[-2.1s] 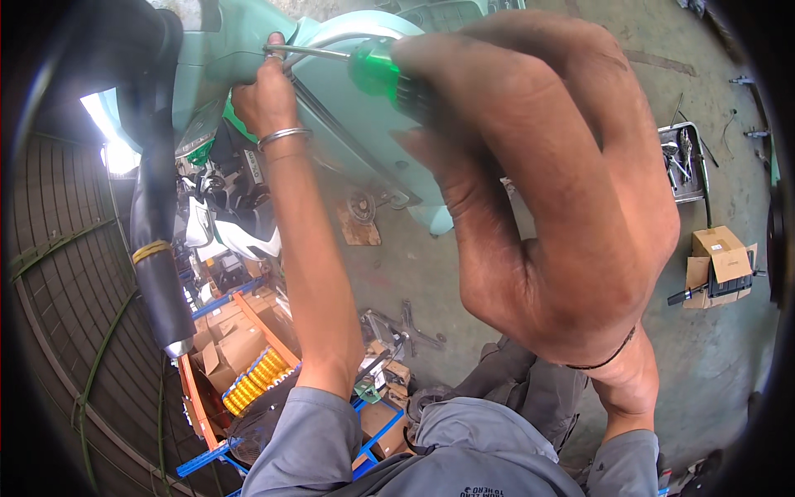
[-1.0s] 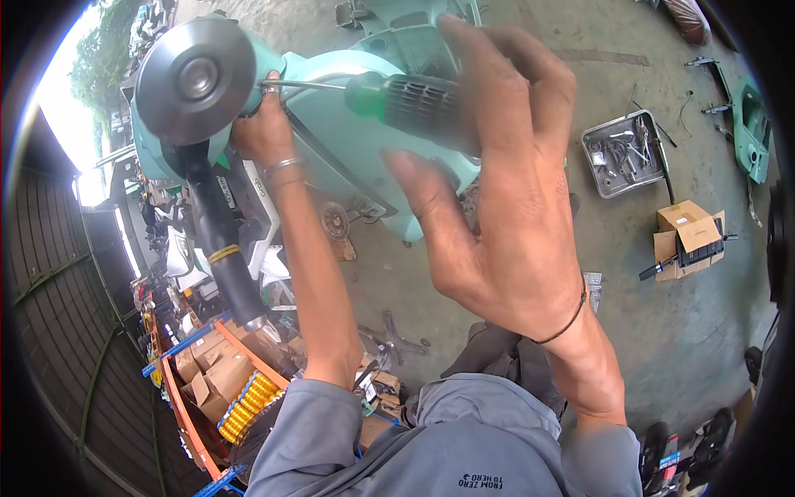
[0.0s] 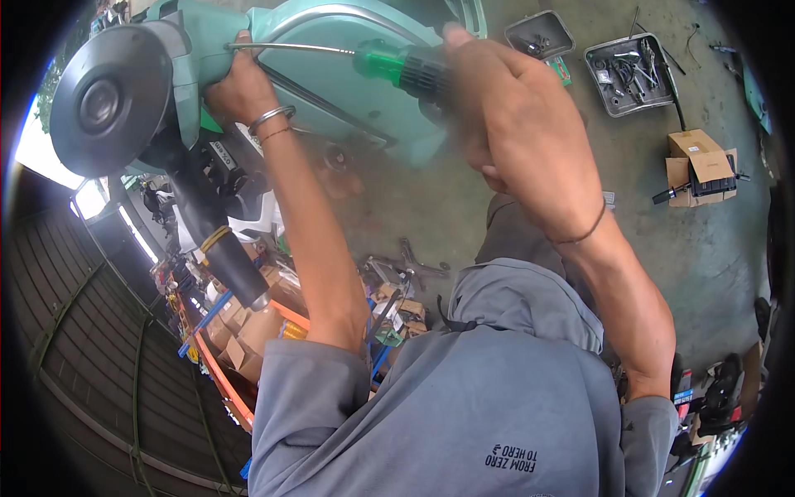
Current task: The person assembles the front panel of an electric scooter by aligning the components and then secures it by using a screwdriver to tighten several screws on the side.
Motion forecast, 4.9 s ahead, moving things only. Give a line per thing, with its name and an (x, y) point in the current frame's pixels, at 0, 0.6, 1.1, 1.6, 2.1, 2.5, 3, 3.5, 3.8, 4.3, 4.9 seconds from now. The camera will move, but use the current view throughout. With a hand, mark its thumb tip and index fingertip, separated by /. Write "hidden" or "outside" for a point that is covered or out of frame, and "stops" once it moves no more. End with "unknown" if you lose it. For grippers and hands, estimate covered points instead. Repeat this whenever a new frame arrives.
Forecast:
green-handled screwdriver: (370, 58) (363, 66) (360, 44) (321, 37) (352, 38) (349, 36) (347, 43) (347, 54) (327, 44) (343, 70) (343, 70)
right hand: (437, 90)/(440, 58) (417, 82)/(435, 64) (418, 24)/(459, 31) (413, 10)/(447, 16) (404, 50)/(424, 14) (394, 29)/(426, 14) (386, 92)/(417, 49) (370, 85)/(392, 80) (354, 92)/(396, 61) (355, 134)/(382, 101) (344, 139)/(372, 119)

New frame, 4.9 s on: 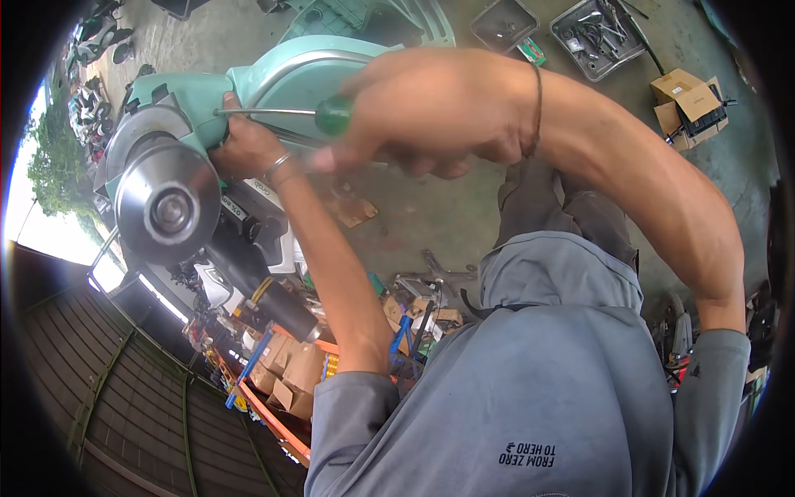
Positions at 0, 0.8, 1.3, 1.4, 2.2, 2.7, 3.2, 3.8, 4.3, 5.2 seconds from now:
green-handled screwdriver: (329, 114) (300, 121) (271, 123) (275, 117) (304, 126) (396, 108) (625, 108) (636, 97) (683, 148) (667, 131)
mint-green scooter handlebar assembly: (171, 124) (168, 127) (164, 129) (161, 122) (163, 139) (166, 131) (160, 128) (160, 141) stops
left hand: (232, 94)/(221, 121) (230, 94)/(235, 127) (225, 99)/(224, 135) (223, 98)/(222, 135) (243, 97)/(245, 127) (224, 100)/(229, 120) (216, 107)/(225, 123) (346, 77)/(279, 96) (418, 11)/(416, 15) outside
right hand: (346, 177)/(367, 151) (376, 178)/(346, 94) (335, 168)/(336, 127) (335, 162)/(331, 121) (298, 189)/(327, 178) (416, 161)/(419, 124) (611, 113)/(617, 105) (628, 101)/(630, 98) (682, 157)/(682, 157) (667, 137)/(668, 139)

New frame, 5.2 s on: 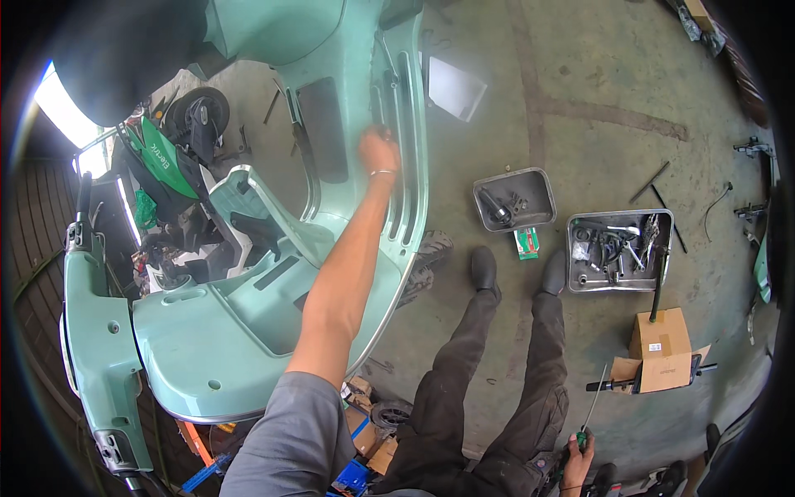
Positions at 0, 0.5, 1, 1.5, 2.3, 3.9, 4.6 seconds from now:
green-handled screwdriver: (585, 426) (587, 430) (591, 433) (586, 432) outside (268, 331) hidden
small screw: hidden hidden hidden (374, 115) (343, 447) hidden hidden
left hand: (387, 131)/(383, 130) (371, 117)/(366, 114) (365, 114)/(367, 109) (372, 116)/(370, 114) (346, 446)/(352, 450) (171, 277)/(177, 285) (114, 187)/(125, 181)
right hand: (574, 437)/(582, 429) (576, 440)/(583, 432) (581, 442)/(588, 434) (577, 441)/(583, 434) outside (269, 348)/(275, 342) (282, 292)/(291, 289)

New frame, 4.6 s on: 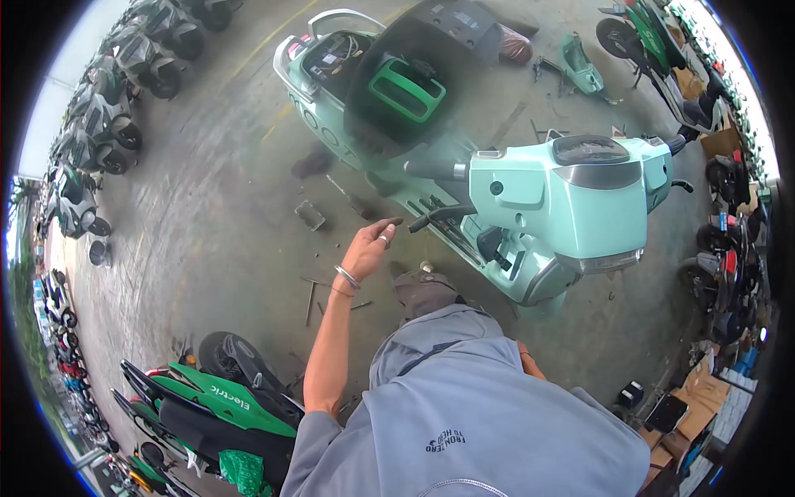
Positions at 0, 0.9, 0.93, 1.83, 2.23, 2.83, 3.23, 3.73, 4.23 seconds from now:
green-handled screwdriver: hidden (375, 375) (375, 371) (361, 390) (420, 390) (432, 323) (460, 331) (521, 373) (528, 356)
mint-green scooter handlebar assembly: (586, 193) (586, 193) (586, 193) (614, 165) (614, 155) stops
small screw: hidden hidden hidden hidden hidden (495, 252) (499, 256) (535, 285) (534, 272)
left hand: (391, 232)/(398, 227) (418, 257)/(405, 263) (420, 258)/(409, 267) (633, 305)/(630, 316) (541, 315)/(543, 325) (490, 240)/(498, 244) (504, 244)/(508, 249) (537, 278)/(536, 281) (545, 263)/(530, 269)
right hand: (500, 346)/(499, 344) (362, 375)/(367, 376) (361, 372)/(366, 373) (353, 379)/(355, 382) (409, 385)/(413, 389) (416, 321)/(438, 324) (446, 336)/(466, 333) (517, 380)/(520, 371) (528, 365)/(528, 353)

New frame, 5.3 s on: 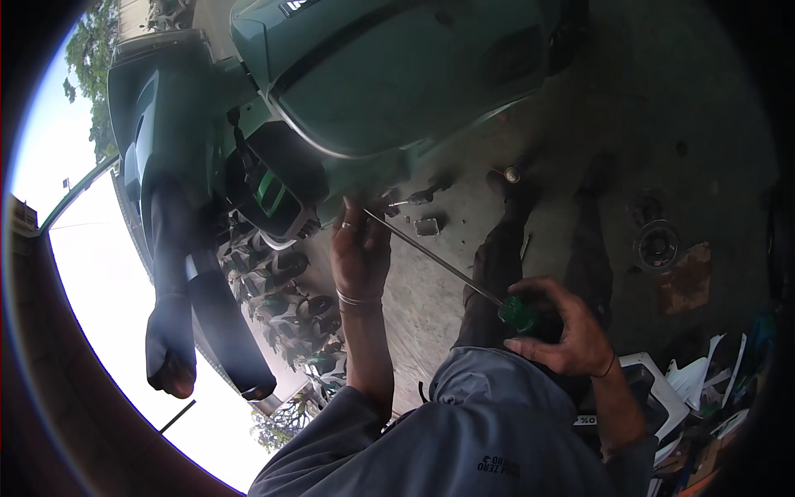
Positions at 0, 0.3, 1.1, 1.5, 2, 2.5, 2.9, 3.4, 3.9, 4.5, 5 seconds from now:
green-handled screwdriver: (507, 308) (503, 278) (498, 217) (493, 192) (459, 176) (452, 185) (448, 184) (482, 175) (535, 249) (523, 232) (482, 224)
mint-green scooter handlebar assembly: (168, 124) (168, 124) (164, 133) (164, 129) (157, 133) (158, 133) (156, 131) (178, 116) (156, 130) (183, 123) (182, 111)
small screw: (364, 210) (345, 188) (270, 128) (271, 97) (249, 101) (261, 109) (244, 104) (287, 63) (344, 21) (324, 86) (293, 118)
left hand: (351, 210)/(361, 188) (328, 198)/(344, 179) (229, 173)/(210, 180) (209, 176)/(191, 183) (213, 174)/(193, 182) (216, 168)/(196, 178) (210, 170)/(190, 181) (235, 159)/(212, 168) (347, 250)/(274, 259) (272, 162)/(247, 158) (257, 183)/(252, 183)
right hand: (516, 346)/(516, 289) (522, 310)/(518, 270) (526, 256)/(516, 200) (521, 235)/(513, 178) (489, 219)/(477, 159) (482, 226)/(470, 169) (477, 224)/(467, 165) (499, 226)/(495, 153) (545, 291)/(543, 236) (540, 265)/(534, 214) (502, 254)/(493, 205)

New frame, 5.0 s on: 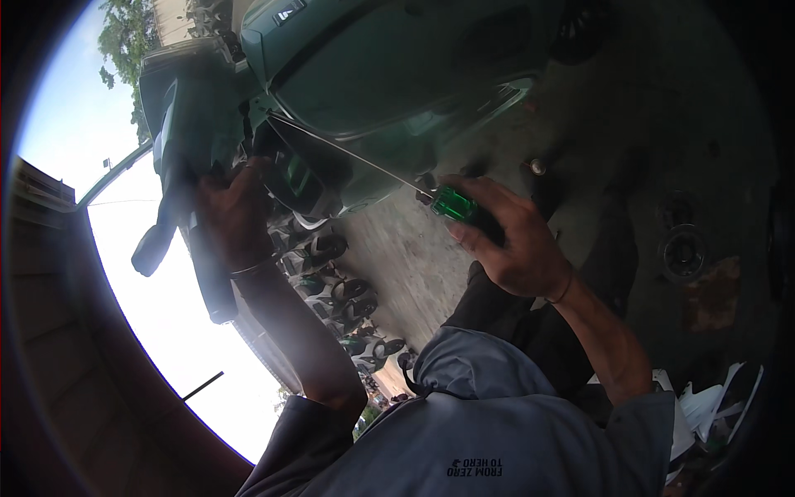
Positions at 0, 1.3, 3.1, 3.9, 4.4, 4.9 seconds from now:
green-handled screwdriver: (439, 199) (366, 198) (349, 195) (352, 188) (349, 172) (342, 170)
left hand: (255, 163)/(252, 163) (223, 167)/(226, 143) (267, 162)/(261, 151) (269, 152)/(255, 145) (262, 157)/(262, 144) (267, 149)/(249, 145)
right hand: (459, 229)/(451, 181) (377, 220)/(381, 198) (360, 198)/(364, 201) (370, 228)/(395, 195) (377, 217)/(395, 184) (376, 195)/(409, 157)

